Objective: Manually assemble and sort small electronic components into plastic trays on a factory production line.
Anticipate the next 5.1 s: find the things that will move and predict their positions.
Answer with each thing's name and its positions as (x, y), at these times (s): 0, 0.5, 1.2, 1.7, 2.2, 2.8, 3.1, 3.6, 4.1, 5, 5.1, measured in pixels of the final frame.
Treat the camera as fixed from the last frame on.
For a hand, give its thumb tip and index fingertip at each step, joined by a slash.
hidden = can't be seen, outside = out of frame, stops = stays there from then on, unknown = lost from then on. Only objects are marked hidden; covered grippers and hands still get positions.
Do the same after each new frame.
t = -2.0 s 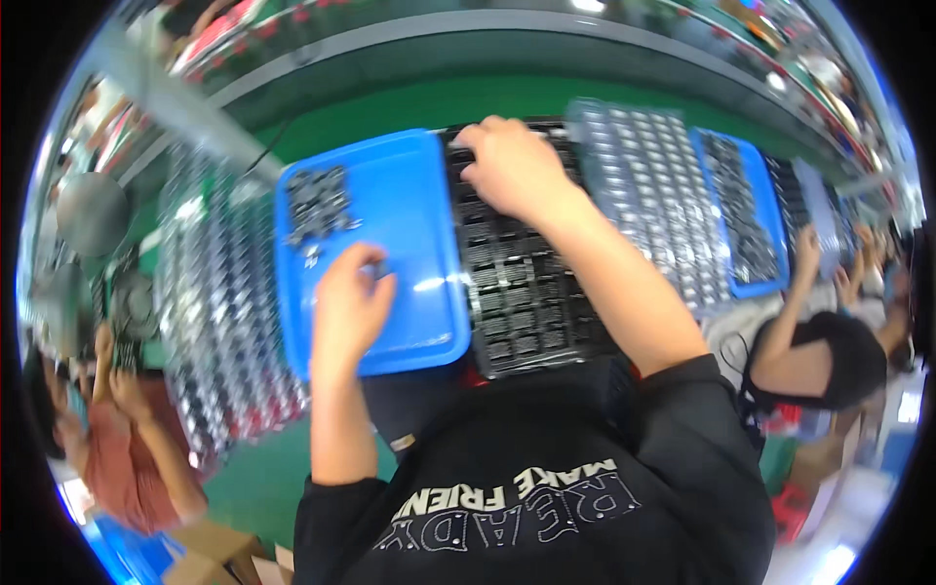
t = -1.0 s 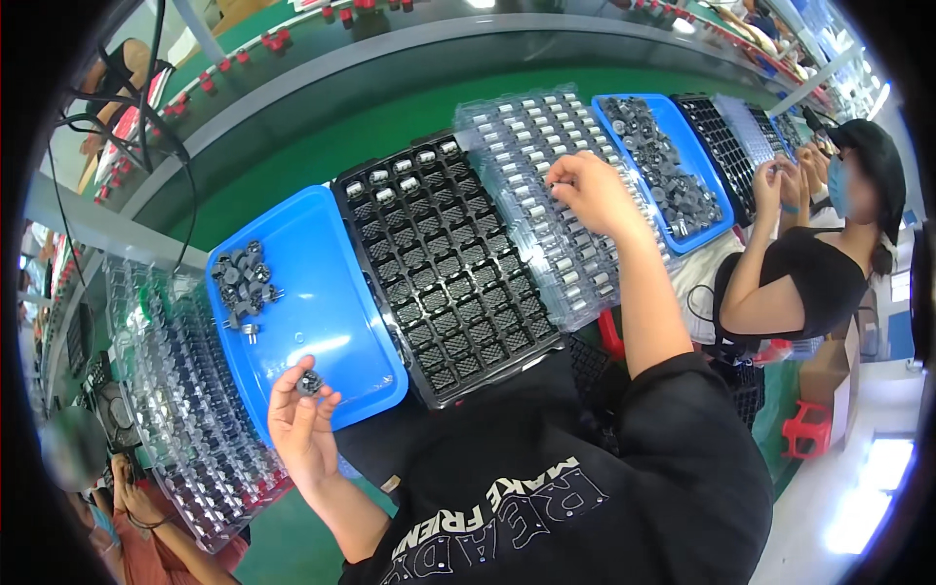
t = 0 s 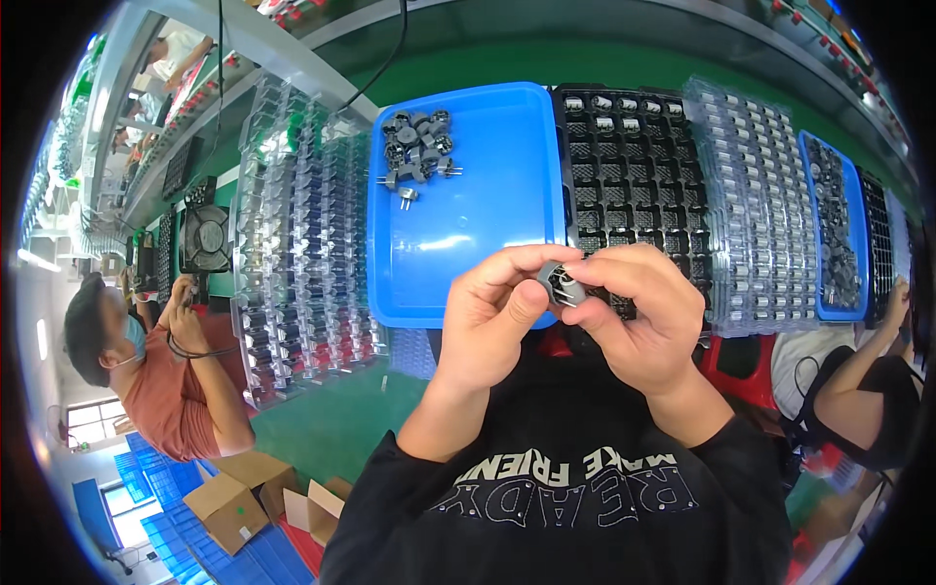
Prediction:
gray plastic cap with pins: (553, 281) (557, 285) (554, 301) (606, 258) hidden hidden hidden hidden hidden hidden hidden
small silver metal cylinder: (573, 292) (574, 296) (568, 310) (618, 260) (652, 193) (678, 130) stops
gray plastic cap with pins: hidden hidden hidden hidden hidden (429, 232) (460, 235) (492, 263) (517, 256) (546, 277) (563, 284)
small silver metal cylinder: hidden hidden hidden hidden hidden hidden hidden (647, 235) (549, 280) (555, 278) (573, 284)
left hand: (536, 291)/(564, 252) (541, 296)/(566, 257) (545, 310)/(561, 274) (535, 258)/(526, 214) (445, 189)/(443, 171) (422, 218)/(432, 211) (457, 240)/(462, 205) (462, 235)/(504, 224) (489, 240)/(527, 202) (540, 283)/(553, 222) (571, 297)/(569, 225)
right hand: (556, 315)/(577, 269) (563, 315)/(579, 272) (556, 330)/(572, 290) (629, 253)/(635, 245) (687, 128)/(687, 124) (740, 156)/(755, 157) (757, 164)/(754, 153) (653, 239)/(648, 215) (551, 287)/(561, 254) (566, 293)/(574, 282) (585, 284)/(591, 277)

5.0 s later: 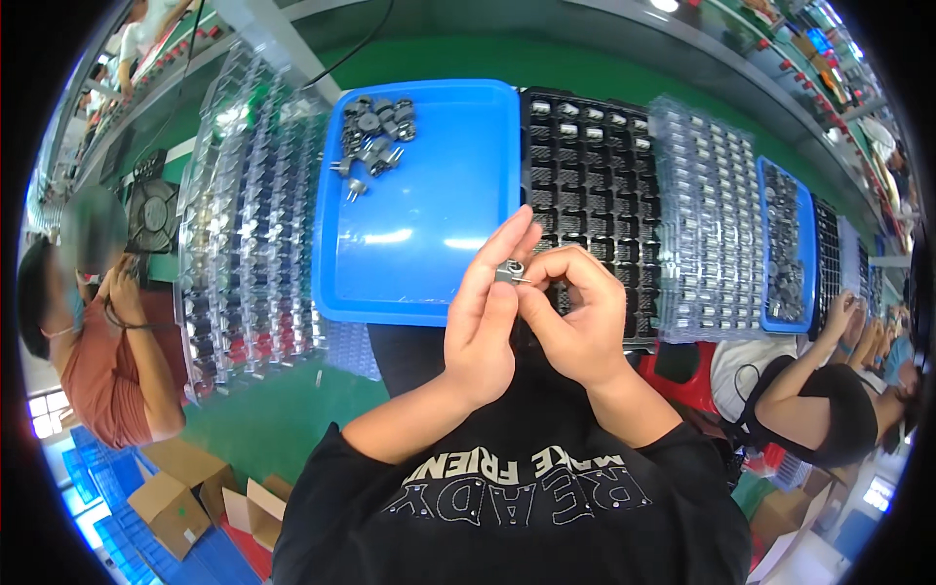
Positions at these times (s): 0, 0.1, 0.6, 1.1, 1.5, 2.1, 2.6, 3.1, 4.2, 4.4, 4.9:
small silver metal cylinder: (518, 273) (534, 281) (590, 192) (622, 139) stops
gray plastic cap with pins: hidden hidden (402, 154) (411, 180) (424, 217) (466, 280) (468, 289) (527, 252) hidden hidden hidden
small silver metal cylinder: hidden hidden hidden hidden hidden (482, 290) (484, 297) (539, 253) (646, 167) stops
gray plastic cap with pins: hidden hidden hidden hidden hidden hidden hidden hidden (411, 215) (412, 209) (439, 228)
left hand: (501, 278)/(516, 218) (532, 294)/(531, 223) (397, 171)/(396, 152) (415, 167)/(415, 152) (418, 225)/(426, 194) (454, 297)/(467, 243) (463, 304)/(469, 254) (452, 250)/(440, 206) (420, 223)/(413, 196) (429, 223)/(427, 186) (410, 218)/(445, 184)
right hand: (523, 290)/(532, 280) (541, 283)/(548, 277) (627, 137)/(622, 129) (697, 186)/(713, 186) (717, 194)/(714, 185) (477, 306)/(489, 269) (474, 318)/(486, 278) (548, 262)/(554, 253) (704, 152)/(712, 156) (708, 156)/(708, 151) (666, 190)/(662, 171)

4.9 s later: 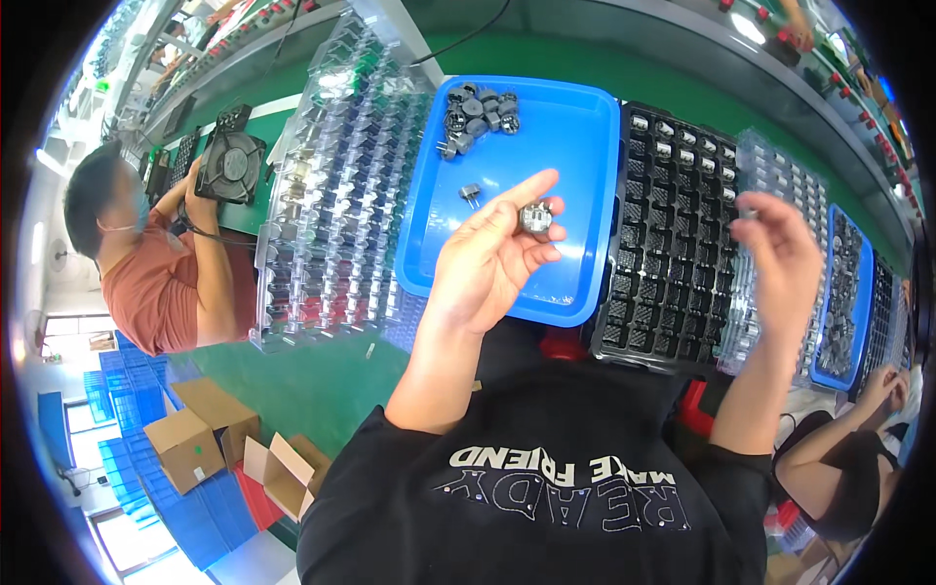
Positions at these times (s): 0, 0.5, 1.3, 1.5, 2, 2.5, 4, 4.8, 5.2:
gray plastic cap with pins: (535, 219) (598, 272) (599, 264) (702, 186) hidden hidden hidden hidden hidden
small silver metal cylinder: (744, 216) (613, 287) (611, 269) (646, 239) (708, 183) stops
gray plastic cap with pins: (469, 193) (469, 193) (469, 193) (469, 193) (453, 212) (497, 215) (589, 273) hidden hidden
small silver metal cylinder: hidden hidden hidden hidden hidden hidden (605, 276) (650, 192) (662, 167)
left hand: (511, 205)/(545, 179) (587, 295)/(602, 225) (571, 279)/(578, 220) (477, 211)/(467, 173) (463, 210)/(463, 194) (482, 222)/(500, 184) (584, 273)/(604, 264) (476, 158)/(472, 145) (487, 202)/(478, 172)
right hand: (746, 220)/(744, 201) (599, 303)/(628, 266) (621, 274)/(632, 270) (712, 194)/(717, 192) (757, 216)/(771, 209) (788, 239)/(788, 234) (599, 294)/(616, 282) (671, 169)/(673, 168) (741, 239)/(752, 226)

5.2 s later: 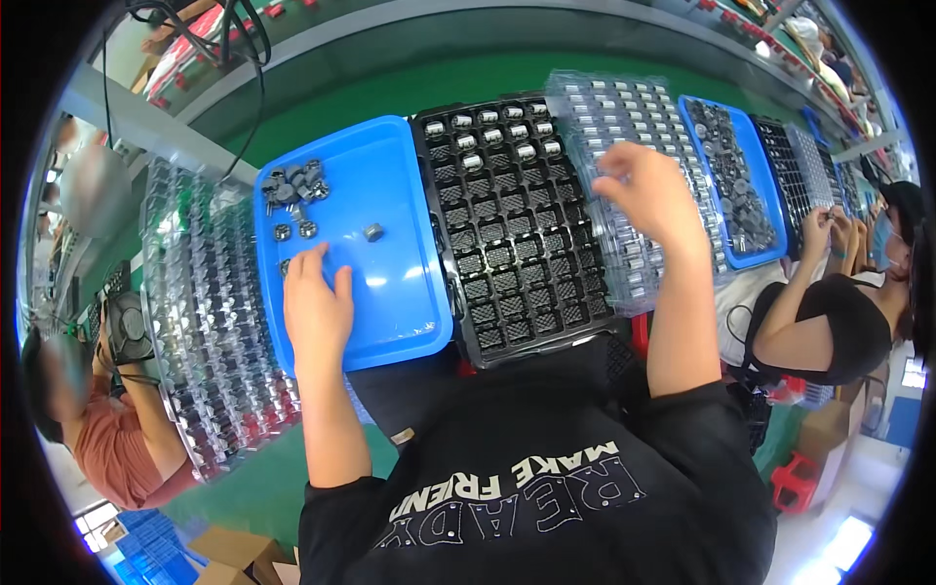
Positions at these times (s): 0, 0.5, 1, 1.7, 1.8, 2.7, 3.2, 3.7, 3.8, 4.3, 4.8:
gray plastic cap with pins: (373, 233) (398, 177) (391, 185) (447, 300) (448, 307) (455, 341) (449, 304) (490, 324) (488, 323) (484, 209) hidden
small silver metal cylinder: hidden hidden (653, 185) (434, 309) (433, 317) (455, 347) (456, 298) (497, 323) (495, 321) (475, 256) (458, 199)
left hand: (339, 270)/(320, 246) (414, 226)/(404, 188) (383, 195)/(383, 188) (425, 312)/(439, 284) (422, 313)/(437, 288) (450, 364)/(437, 319) (451, 328)/(441, 272) (485, 341)/(475, 302) (487, 339)/(476, 306) (340, 223)/(309, 193) (317, 203)/(311, 200)
right hand: (595, 185)/(603, 166) (633, 186)/(635, 181) (636, 193)/(637, 181) (451, 325)/(433, 314) (449, 321)/(433, 313) (454, 360)/(459, 323) (458, 320)/(465, 276) (493, 332)/(506, 308) (497, 329)/(507, 313) (503, 199)/(507, 197) (463, 130)/(458, 125)

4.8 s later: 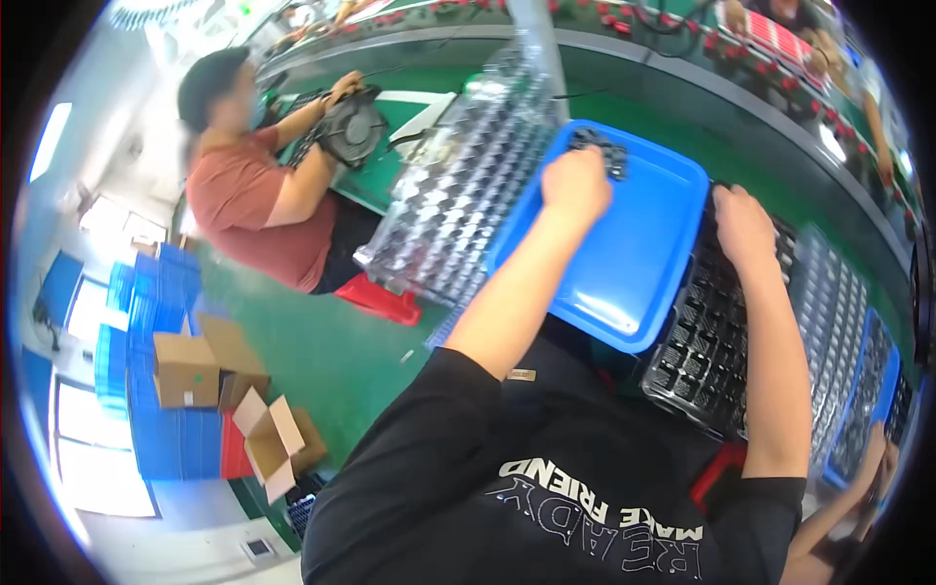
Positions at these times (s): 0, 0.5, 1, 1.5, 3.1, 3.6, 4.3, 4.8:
small silver metal cylinder: (711, 253) (715, 214) stops
gray plastic cap with pins: hidden (597, 263) (608, 275) (647, 289) (680, 325) hidden hidden hidden
small silver metal cylinder: hidden hidden hidden hidden (690, 330) (719, 292) (748, 251) (748, 251)
left hand: (594, 177)/(589, 172) (605, 284)/(611, 258) (603, 283)/(612, 253) (632, 275)/(655, 261) (659, 336)/(663, 290) unknown
right hand: (724, 212)/(723, 206) (741, 388)/(757, 352) (800, 387)/(814, 391) (812, 394)/(815, 386) (698, 339)/(705, 332) (757, 244)/(753, 246) (810, 364)/(823, 368) (816, 373)/(819, 357)

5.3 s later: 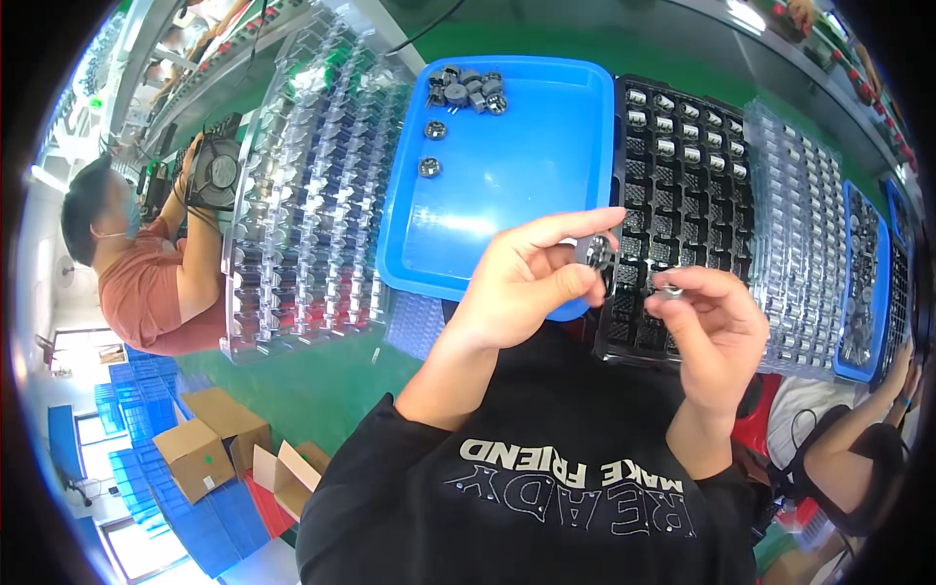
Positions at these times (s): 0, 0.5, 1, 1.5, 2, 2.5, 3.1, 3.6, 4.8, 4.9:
gray plastic cap with pins: (594, 252) (590, 284) (579, 303) (589, 300) (638, 164) hidden hidden hidden hidden hidden
small silver metal cylinder: (667, 292) (604, 299) (593, 315) (603, 310) (626, 220) (636, 164) stops
gray plastic cap with pins: (429, 167) (429, 167) (429, 167) (429, 167) (435, 167) (452, 194) (501, 214) (516, 210) (577, 259) (575, 264)
small silver metal cylinder: hidden hidden hidden hidden hidden hidden hidden (790, 308) (598, 272) (595, 277)
left hand: (592, 268)/(600, 204) (562, 265)/(595, 269) (569, 287)/(589, 288) (580, 285)/(598, 283) (445, 181)/(438, 145) (451, 208)/(455, 181) (505, 232)/(502, 180) (521, 223)/(520, 180) (570, 285)/(570, 205) (572, 290)/(569, 208)
right hand: (670, 301)/(678, 274) (584, 313)/(608, 278) (582, 330)/(601, 289) (595, 318)/(615, 285) (658, 175)/(662, 169) (674, 181)/(678, 152) (776, 295)/(787, 280) (777, 307)/(782, 300) (580, 295)/(614, 248) (575, 299)/(611, 253)

